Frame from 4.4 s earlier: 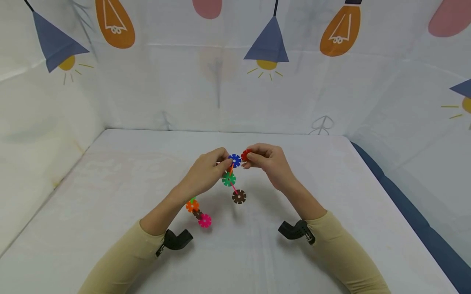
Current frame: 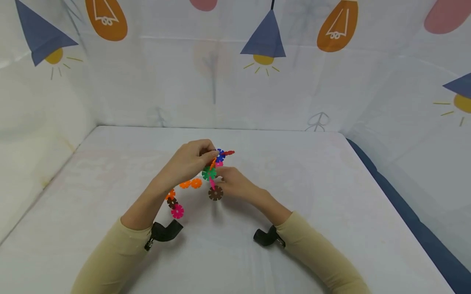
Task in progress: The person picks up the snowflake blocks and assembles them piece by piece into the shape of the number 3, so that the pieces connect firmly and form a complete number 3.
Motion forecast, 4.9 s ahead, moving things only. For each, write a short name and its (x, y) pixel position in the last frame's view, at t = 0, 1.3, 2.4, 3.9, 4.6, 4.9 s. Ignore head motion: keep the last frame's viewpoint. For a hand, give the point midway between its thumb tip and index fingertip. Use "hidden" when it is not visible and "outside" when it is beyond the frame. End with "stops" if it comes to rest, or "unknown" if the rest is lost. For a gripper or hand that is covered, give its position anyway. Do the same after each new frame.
orange snowflake block: (197, 184) (208, 192) (225, 190) (241, 146) (240, 150) (239, 151)
right hand: (212, 186) (207, 195) (218, 189) (241, 146) (238, 151) (238, 153)

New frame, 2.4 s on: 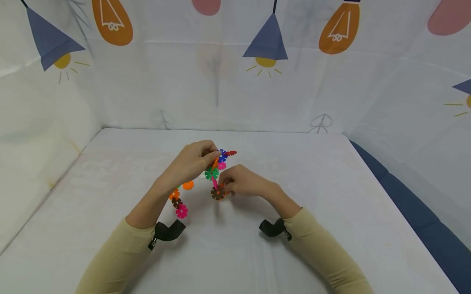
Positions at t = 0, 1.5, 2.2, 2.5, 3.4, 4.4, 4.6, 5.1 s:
orange snowflake block: (229, 192) (245, 149) (244, 153) (242, 154) (242, 159) stops
right hand: (222, 191) (245, 149) (242, 154) (242, 155) (240, 159) stops

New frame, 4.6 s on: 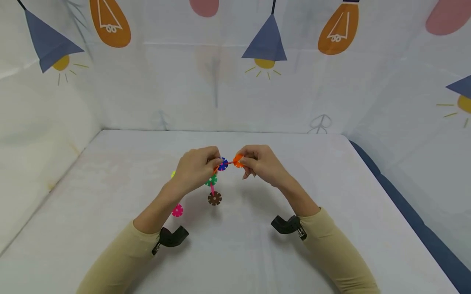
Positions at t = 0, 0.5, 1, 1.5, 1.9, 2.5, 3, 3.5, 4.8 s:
multicolored snowflake block assembly: (211, 180) (213, 179) (213, 184) (210, 181) (217, 177) (220, 178) (221, 178) (221, 180) (227, 182)
red snowflake block: (231, 163) (232, 163) (228, 162) (225, 158) (225, 153) (225, 151) (225, 152) (229, 153) (228, 157)
orange snowflake block: (239, 161) (240, 162) (236, 158) (234, 154) (230, 146) (230, 145) (230, 145) (235, 148) (232, 149)
pink snowflake block: (221, 168) (221, 168) (221, 168) (221, 168) (221, 168) hidden hidden (230, 179) (240, 153)
left hand: (220, 165) (221, 165) (223, 166) (218, 164) (217, 161) (220, 158) (223, 156) (221, 164) (225, 168)
right hand: (238, 161) (239, 164) (234, 158) (235, 152) (227, 160) (221, 178) (225, 183) (229, 186) (238, 150)

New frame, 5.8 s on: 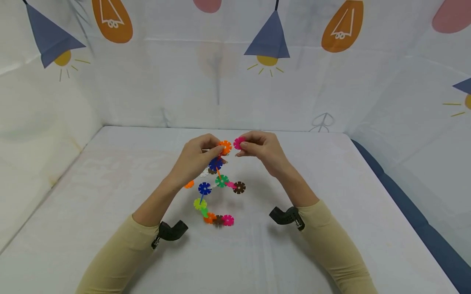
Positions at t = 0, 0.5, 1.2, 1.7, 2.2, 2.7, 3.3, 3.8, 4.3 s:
orange snowflake block: (225, 148) (225, 148) (225, 150) (224, 149) (220, 149) (216, 148) stops
pink snowflake block: (239, 143) (235, 145) (234, 148) (233, 146) (230, 145) (225, 143) stops
brown snowflake block: (212, 171) (212, 171) (212, 171) (212, 171) (212, 171) (212, 171) hidden hidden (230, 174)
left hand: (223, 150) (222, 150) (222, 152) (222, 150) (219, 147) (216, 145) stops
right hand: (238, 144) (236, 145) (234, 148) (232, 147) (229, 145) (222, 166) (218, 181) (223, 179) (225, 180)

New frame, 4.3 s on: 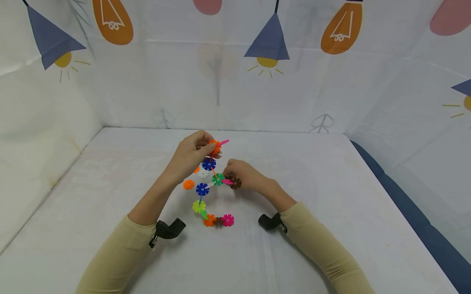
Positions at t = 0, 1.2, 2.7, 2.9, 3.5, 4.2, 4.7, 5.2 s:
pink snowflake block: (224, 142) (224, 143) (232, 147) (233, 147) (231, 148) (229, 148) (230, 149) (226, 148)
brown snowflake block: (230, 176) (233, 174) (242, 144) (242, 144) (241, 144) (239, 144) (239, 146) (235, 144)
left hand: (215, 145) (215, 146) (223, 149) stops
right hand: (225, 182) (234, 173) (244, 142) (243, 143) (241, 144) (240, 143) (238, 145) (235, 144)

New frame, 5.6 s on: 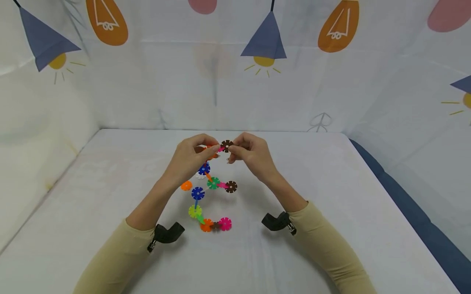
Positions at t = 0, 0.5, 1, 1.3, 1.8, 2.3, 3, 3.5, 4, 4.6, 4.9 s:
multicolored snowflake block assembly: (213, 183) (207, 188) (204, 188) (203, 192) (204, 193) (203, 192) (204, 194) (205, 194) (204, 195) (207, 196) (208, 197)
orange snowflake block: (211, 152) (203, 159) (194, 160) (194, 162) (195, 163) (195, 163) (196, 163) (196, 163) (196, 164) stops
pink snowflake block: (221, 149) (211, 152) (202, 154) (202, 156) (204, 157) (204, 158) (203, 158) (203, 158) (203, 159) stops
brown snowflake block: (227, 146) (216, 148) (209, 148) (209, 150) (211, 152) stops
white snowflake block: (201, 175) (201, 175) (201, 175) (201, 175) (201, 177) (211, 183) (222, 184) (217, 173) (224, 159) (224, 153) (223, 153)
left hand: (218, 147) (213, 149) (204, 149) (204, 151) (207, 152) stops
right hand: (230, 149) (220, 151) (214, 169) (208, 181) (206, 185) (212, 187) (220, 188) (219, 173) (225, 161) stops

